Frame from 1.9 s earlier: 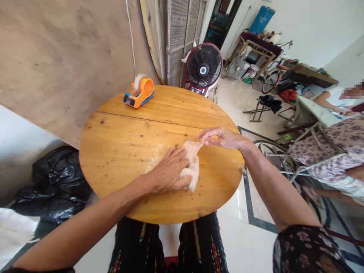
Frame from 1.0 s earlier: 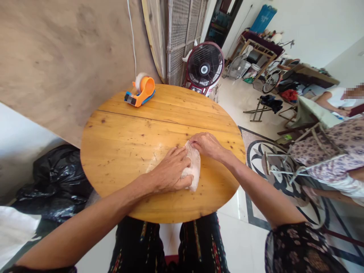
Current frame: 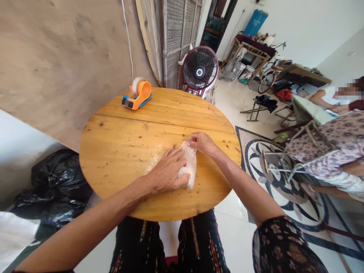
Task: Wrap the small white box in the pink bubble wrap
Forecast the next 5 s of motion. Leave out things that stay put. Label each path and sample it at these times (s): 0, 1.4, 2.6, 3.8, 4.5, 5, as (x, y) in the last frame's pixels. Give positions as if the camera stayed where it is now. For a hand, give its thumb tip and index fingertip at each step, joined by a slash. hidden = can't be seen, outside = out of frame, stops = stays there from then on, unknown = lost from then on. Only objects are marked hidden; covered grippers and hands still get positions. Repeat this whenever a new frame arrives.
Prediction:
small white box: hidden (185, 176) (190, 175) (187, 174) (189, 176) (193, 179)
left hand: (187, 175)/(184, 171) (185, 176)/(182, 165) (188, 175)/(190, 167) (185, 174)/(179, 168) (188, 174)/(185, 177) (182, 186)/(187, 187)
right hand: (190, 144)/(190, 145) (188, 140)/(184, 137) stops

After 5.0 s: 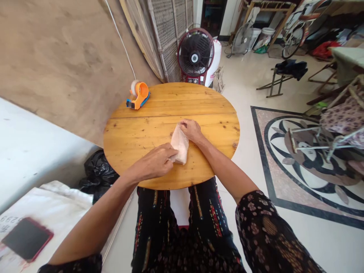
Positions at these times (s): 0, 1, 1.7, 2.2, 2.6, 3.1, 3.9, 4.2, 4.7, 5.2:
pink bubble wrap: (180, 143) (180, 144) (181, 144) (180, 144) (181, 144) (181, 143) (179, 141) (180, 142) (178, 152) (176, 155)
left hand: (169, 160)/(176, 162) (173, 153)/(175, 159) (175, 153)/(177, 154) (176, 151)/(178, 154) (179, 157)/(177, 158) (178, 156)/(177, 160) (179, 157)/(179, 159) (179, 157)/(181, 157) (178, 157)/(179, 158) (175, 158)/(177, 159)
right hand: (182, 125)/(179, 124) (182, 126)/(178, 125) (182, 126)/(178, 125) (181, 126)/(178, 126) (182, 126)/(178, 126) (182, 126)/(178, 125) (181, 122)/(176, 119) (184, 126)/(180, 121) (181, 146)/(176, 141) (181, 159)/(178, 149)

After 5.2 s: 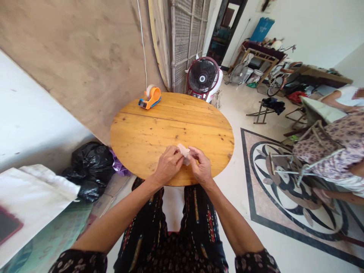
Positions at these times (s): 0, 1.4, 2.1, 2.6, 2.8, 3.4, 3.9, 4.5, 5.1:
pink bubble wrap: (184, 153) (183, 155) (181, 156) (181, 157) (181, 157) (183, 158) (182, 156) (181, 157) (179, 145)
left hand: (182, 157)/(183, 158) (178, 158)/(184, 153) (178, 157)/(179, 159) (176, 162)/(182, 155) (175, 164)/(182, 155) (175, 161)/(188, 154) (175, 162)/(190, 154) (179, 161)/(190, 153) (180, 148)/(181, 141)
right hand: (189, 157)/(187, 148) (184, 164)/(177, 154) (183, 165)/(177, 157) (183, 165)/(178, 156) (183, 165)/(177, 155) (182, 165)/(178, 155) (183, 163)/(181, 153) (184, 163)/(182, 152) (184, 141)/(183, 132)

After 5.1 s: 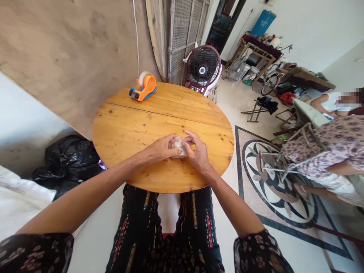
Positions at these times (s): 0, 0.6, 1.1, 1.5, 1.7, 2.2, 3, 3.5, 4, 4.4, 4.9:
left hand: (180, 151)/(180, 142) (176, 156)/(174, 147) (175, 154)/(176, 146) (175, 154)/(178, 148) (175, 154)/(176, 141) (175, 154)/(181, 146) (176, 154)/(180, 147) (175, 154)/(180, 146) (182, 149)/(184, 149) (182, 143)/(182, 144) (181, 147)/(179, 136)
right hand: (184, 142)/(184, 132) (182, 144)/(181, 133) (183, 145)/(181, 135) (186, 149)/(179, 139) (186, 153)/(180, 141) (192, 158)/(193, 140) (184, 158)/(181, 148) (182, 156)/(178, 145) (185, 152)/(180, 145) (179, 155)/(180, 144) (179, 156)/(186, 137)

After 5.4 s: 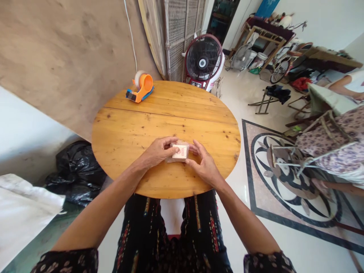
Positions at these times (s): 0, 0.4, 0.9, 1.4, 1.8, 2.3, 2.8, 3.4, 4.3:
left hand: (181, 149)/(180, 140) (181, 151)/(181, 138) (180, 151)/(181, 139) (180, 152)/(181, 139) (180, 152)/(182, 140) (179, 153)/(183, 140) (179, 152)/(185, 143) (173, 157)/(184, 148) (176, 157)/(185, 148)
right hand: (187, 160)/(193, 138) (186, 161)/(190, 140) (197, 145)/(189, 142) (192, 146)/(184, 144) (189, 148)/(180, 141) (184, 145)/(183, 138) (180, 142)/(179, 146) (180, 154)/(178, 154) (183, 161)/(185, 141)

